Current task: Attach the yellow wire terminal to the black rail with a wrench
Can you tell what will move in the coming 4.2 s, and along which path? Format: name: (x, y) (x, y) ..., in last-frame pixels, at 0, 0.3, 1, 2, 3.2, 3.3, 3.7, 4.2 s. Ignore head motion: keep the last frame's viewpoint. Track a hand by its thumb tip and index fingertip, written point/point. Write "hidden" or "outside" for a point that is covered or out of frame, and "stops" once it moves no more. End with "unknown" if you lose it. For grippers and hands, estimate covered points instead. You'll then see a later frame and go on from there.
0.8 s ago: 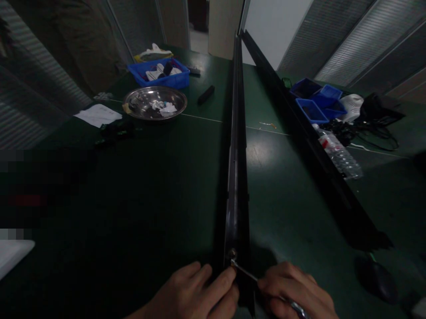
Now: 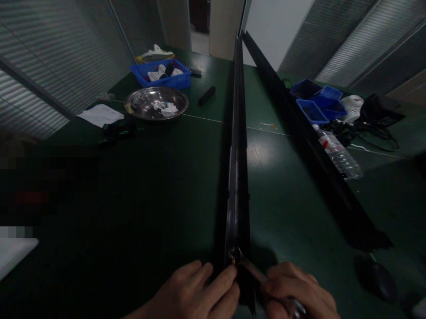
silver open-end wrench: (266, 282) (264, 281) (260, 283) (248, 261) (261, 243) stops
left hand: (228, 294)/(237, 288) (226, 292)/(237, 285) (228, 295)/(237, 289) (230, 305)/(239, 291) (222, 247)/(242, 246) (234, 244)/(251, 247) (238, 245)/(253, 249) (242, 251)/(249, 252)
right hand: (271, 307)/(267, 291) (268, 312)/(264, 293) (260, 311)/(250, 290) (267, 263)/(265, 284) (269, 238)/(261, 243) (271, 240)/(263, 246) (268, 243)/(261, 249) (266, 245)/(257, 247)

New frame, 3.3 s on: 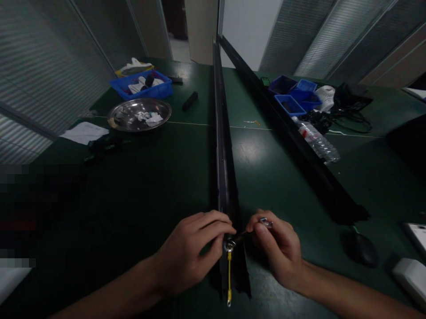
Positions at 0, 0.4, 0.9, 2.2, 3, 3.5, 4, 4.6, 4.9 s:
silver open-end wrench: (248, 232) (248, 235) (246, 233) (234, 230) (236, 226) (238, 227) (236, 224) (238, 227) (239, 231)
left hand: (223, 237)/(239, 237) (228, 238)/(242, 239) (232, 243)/(240, 243) (227, 242)/(232, 246) (228, 242)/(233, 245) (230, 243)/(231, 246) (229, 239)/(233, 247) (230, 242)/(232, 246) (231, 243)/(232, 245)
right hand: (256, 227)/(249, 234) (253, 230)/(247, 237) (251, 233)/(243, 236) (234, 230)/(230, 248) (230, 230)/(234, 242) (234, 230)/(236, 243) (232, 227)/(241, 242) (232, 232)/(239, 244) (232, 239)/(239, 247)

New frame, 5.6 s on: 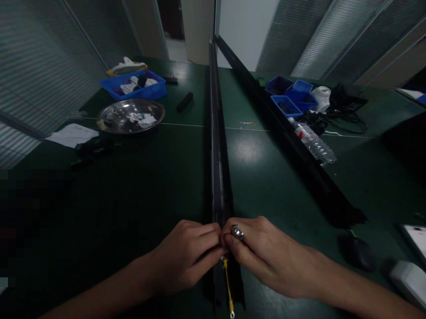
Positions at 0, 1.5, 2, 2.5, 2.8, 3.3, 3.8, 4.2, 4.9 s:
silver open-end wrench: (233, 238) (229, 247) (230, 249) (228, 251) (227, 249) (227, 248) (229, 243) (233, 244) (250, 248)
left hand: (223, 251)/(225, 255) (222, 258)/(223, 258) (221, 262)/(224, 261) (220, 261)/(223, 261) (221, 257)/(224, 262) (221, 257)/(222, 262) (221, 255)/(223, 260) (222, 255)/(226, 256) (222, 249)/(236, 248)
right hand: (226, 243)/(231, 257) (231, 253)/(232, 267) (233, 256)/(231, 268) (230, 254)/(234, 273) (226, 254)/(232, 273) (222, 258)/(234, 275) (223, 251)/(233, 267) (224, 247)/(228, 265) (243, 255)/(240, 258)

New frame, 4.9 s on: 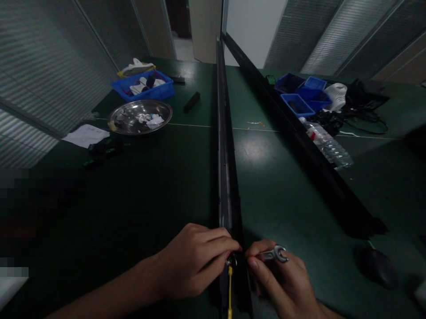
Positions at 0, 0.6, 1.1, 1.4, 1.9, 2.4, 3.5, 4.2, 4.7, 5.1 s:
silver open-end wrench: (260, 257) (264, 264) (261, 264) (260, 263) (263, 268) (263, 273) stops
left hand: (229, 256)/(244, 255) (223, 254)/(236, 254) stops
right hand: (252, 264)/(248, 267) (259, 270)/(255, 276) (256, 270)/(252, 277) (255, 268)/(251, 274) (257, 275)/(254, 279) (258, 280)/(255, 283) (256, 280)/(254, 281) (253, 285)/(252, 282) stops

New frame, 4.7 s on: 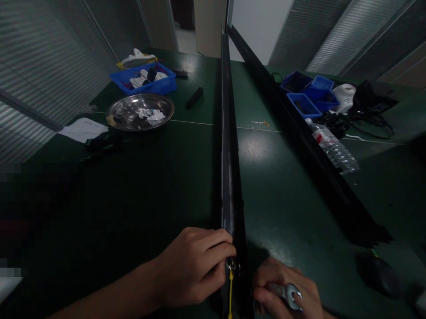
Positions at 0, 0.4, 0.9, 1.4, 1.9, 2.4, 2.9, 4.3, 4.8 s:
silver open-end wrench: (267, 284) (267, 285) (267, 284) (268, 290) (267, 290) (266, 289) (267, 290) (266, 283) (264, 275)
right hand: (260, 295)/(258, 295) (260, 296)/(257, 295) (260, 297)/(257, 295) (261, 302)/(258, 298) (260, 303)/(257, 299) (258, 303)/(256, 301) (259, 300)/(255, 299) (259, 292)/(253, 292) (261, 281)/(242, 275)

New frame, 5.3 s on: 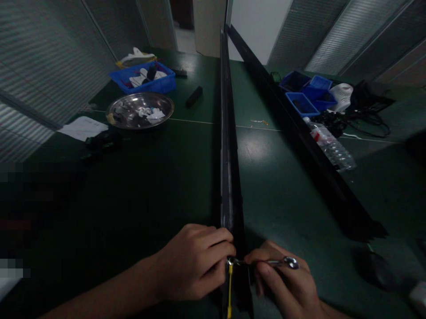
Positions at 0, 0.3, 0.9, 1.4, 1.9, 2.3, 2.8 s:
silver open-end wrench: (263, 262) (266, 263) (266, 270) (265, 270) (265, 271) (264, 272) (267, 265)
right hand: (259, 266)/(244, 264) (260, 270)/(251, 267) (254, 282)/(255, 281) (253, 283)/(252, 278) (256, 280)/(244, 273) (258, 278)/(243, 273) (260, 272)/(254, 272)

